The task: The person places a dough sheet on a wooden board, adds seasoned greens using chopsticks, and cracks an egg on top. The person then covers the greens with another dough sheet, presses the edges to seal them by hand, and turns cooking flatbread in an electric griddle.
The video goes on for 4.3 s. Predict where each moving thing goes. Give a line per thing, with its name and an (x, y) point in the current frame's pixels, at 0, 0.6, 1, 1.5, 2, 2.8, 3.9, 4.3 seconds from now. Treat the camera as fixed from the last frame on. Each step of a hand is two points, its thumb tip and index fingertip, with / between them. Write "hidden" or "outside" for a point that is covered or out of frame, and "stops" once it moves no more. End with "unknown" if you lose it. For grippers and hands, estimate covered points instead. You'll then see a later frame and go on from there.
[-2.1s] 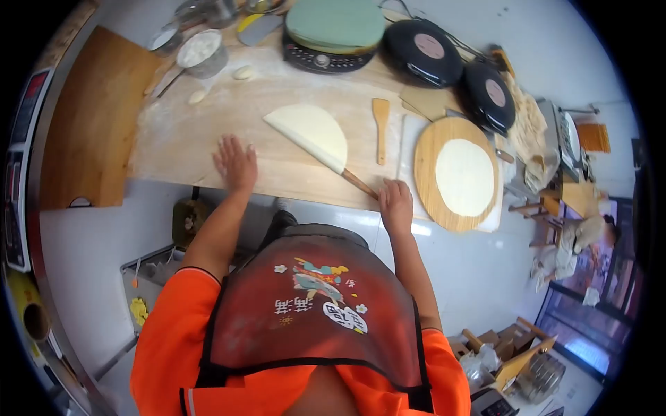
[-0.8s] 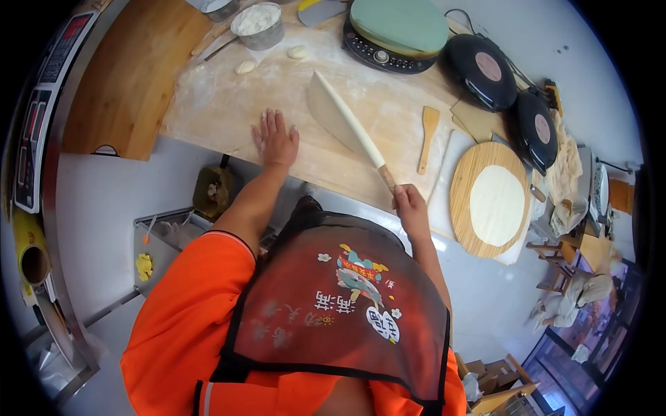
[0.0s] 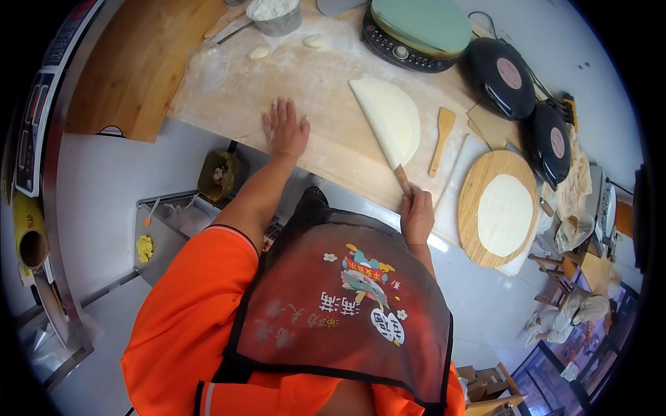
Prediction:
long tapered wooden stick: (400, 174) (389, 175) (349, 161) (386, 159) (389, 176) (428, 187) (416, 185) (435, 188)
thin round dough sheet: (390, 119) (389, 120) (369, 126) (372, 128) (367, 117) (432, 126) (422, 128) (433, 116)
left hand: (305, 118)/(290, 101) (365, 135)/(371, 112) (305, 133)/(303, 124) (331, 123)/(321, 122) (307, 84)/(298, 73) (397, 81)/(383, 57) (352, 44)/(330, 26) (355, 118)/(355, 90)
right hand: (407, 198)/(413, 188) (406, 207)/(405, 186) (383, 220)/(382, 196) (396, 213)/(402, 197) (397, 198)/(389, 192) (429, 220)/(425, 211) (417, 218)/(414, 210) (434, 221)/(429, 212)

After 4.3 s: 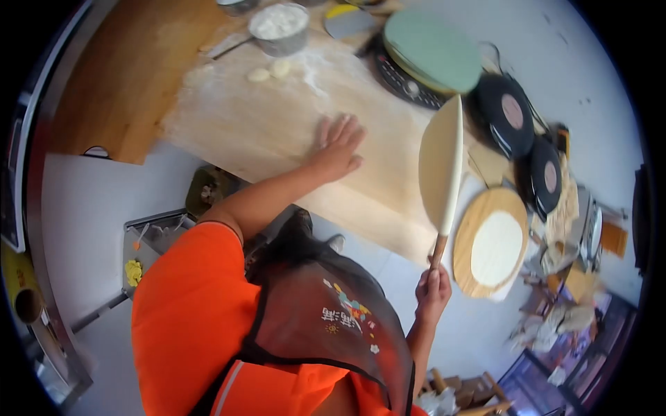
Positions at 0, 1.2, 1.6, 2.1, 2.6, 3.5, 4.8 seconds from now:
long tapered wooden stick: (441, 242) (462, 283) (450, 277) (441, 270) (445, 248) (374, 226) (374, 226)
thin round dough sheet: (442, 164) (479, 214) (454, 197) (461, 207) (453, 174) (404, 168) (404, 168)
small dough ball: (259, 75) (259, 75) (259, 75) (259, 75) (259, 75) (265, 92) (253, 80)
left hand: (361, 158)/(362, 128) (444, 181)/(448, 156) (346, 138)/(333, 112) (416, 133)/(411, 105) (299, 125)/(294, 98) (272, 99)/(265, 85) (276, 74)/(276, 55)
right hand: (436, 269)/(431, 259) (449, 304)/(446, 293) (440, 297)/(436, 286) (429, 294)/(427, 284) (436, 274)/(435, 263) (341, 201)/(341, 180) (333, 188)/(330, 164)

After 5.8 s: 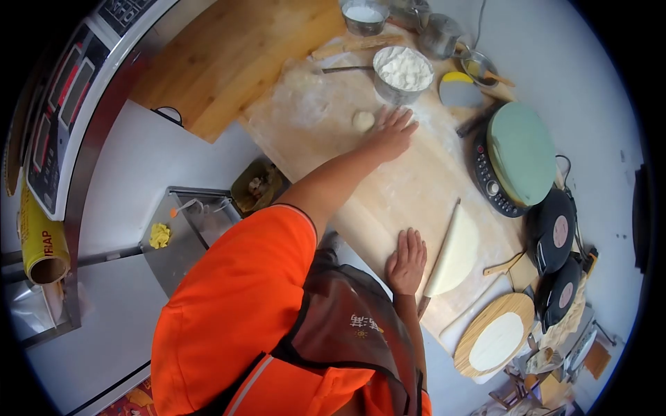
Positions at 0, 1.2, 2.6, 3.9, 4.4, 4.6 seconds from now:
left hand: (409, 143)/(415, 122) (401, 195)/(396, 182) (281, 275)/(281, 277) (284, 320)/(287, 319) (291, 324)/(293, 325) (289, 320)/(289, 321)
right hand: (399, 254)/(405, 232) (404, 243)/(418, 224) (387, 292)/(392, 270) (382, 290)/(387, 272) stops

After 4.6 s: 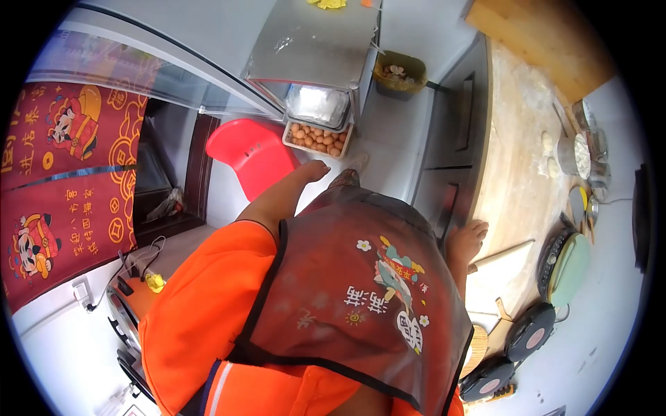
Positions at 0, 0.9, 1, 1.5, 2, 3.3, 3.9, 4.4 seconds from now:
left hand: (330, 170)/(322, 171) (324, 162)/(321, 157) (325, 160)/(322, 155) (327, 158)/(326, 153) (334, 159)/(333, 154) (334, 160)/(332, 156) (337, 184)/(332, 181) (352, 158)/(355, 158)
right hand: (458, 227)/(483, 221) (466, 231)/(485, 225) (466, 231)/(486, 225) (467, 232)/(487, 223) (466, 232)/(487, 223) (463, 225)/(480, 210) (464, 229)/(485, 222) (463, 282)/(470, 281)

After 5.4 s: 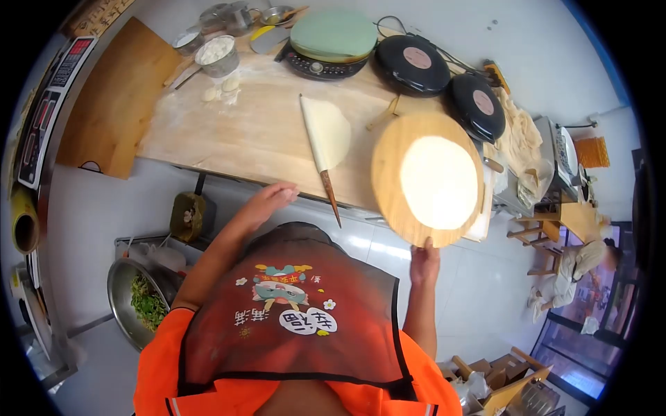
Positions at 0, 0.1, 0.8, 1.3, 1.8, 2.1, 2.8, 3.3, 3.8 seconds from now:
round bamboo board: (428, 179) (403, 166) (192, 193) (147, 319) (141, 331) (129, 317) (137, 320) (162, 342) (174, 358)
thin round dough sheet: (438, 182) (417, 169) (192, 185) (141, 317) (139, 330) (126, 316) (132, 322) (158, 344) (172, 357)
pair of long chopsticks: hidden hidden hidden hidden hidden hidden hidden (155, 82) (144, 284)
left hand: (287, 191)/(296, 188) (294, 179)/(310, 177) (166, 260)/(169, 242) (177, 374)/(172, 358) (180, 382)/(175, 367) (173, 373)/(169, 359) (198, 377)/(191, 370) (229, 382)/(222, 375) (239, 381)/(233, 373)
right hand: (431, 237)/(432, 227) (415, 233)/(413, 219) (363, 163)/(360, 159) (251, 162)/(250, 161) (199, 127)/(201, 125) (195, 79)/(196, 76) (191, 74)/(192, 70) (143, 77)/(148, 80) (135, 279)/(141, 278)

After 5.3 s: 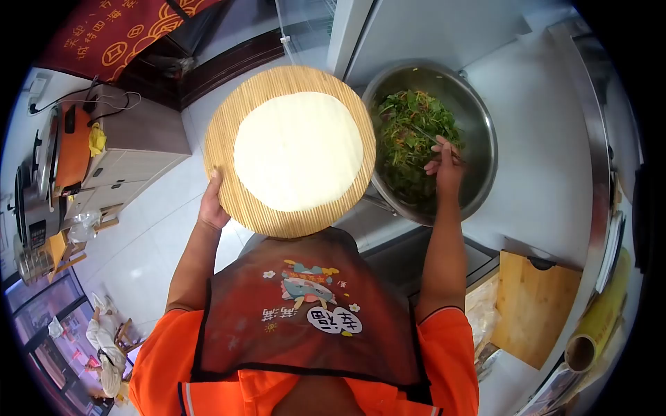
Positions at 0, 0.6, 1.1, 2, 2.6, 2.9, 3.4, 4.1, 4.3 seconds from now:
round bamboo board: (290, 151) (294, 148) (292, 153) (281, 163) (308, 161) (354, 165) (365, 174) (344, 169) (298, 165)
thin round dough sheet: (298, 151) (303, 150) (301, 152) (290, 158) (320, 155) (368, 161) (381, 169) (356, 165) (307, 159)
pair of long chopsticks: (433, 141) (448, 143) (435, 154) hidden hidden (523, 152) (507, 175) (471, 162) (489, 150)
portion of seasoned greens: hidden hidden hidden hidden hidden (458, 113) (370, 153) (345, 157) (294, 155)
left hand: (216, 170)/(237, 163) (220, 166)/(240, 161) (219, 178)/(239, 171) (214, 218)/(229, 201) (239, 206)/(256, 191) (287, 193)/(304, 180) (301, 197)/(321, 189) (271, 206)/(289, 190) (232, 217)/(247, 199)
right hand: (448, 143)/(439, 138) (465, 143)/(453, 141) (437, 146)/(430, 145) (442, 138)/(430, 134) (493, 144)/(483, 137) (526, 136)/(512, 129) (523, 160)/(505, 153) (510, 158)/(491, 155) (495, 138)/(484, 132)

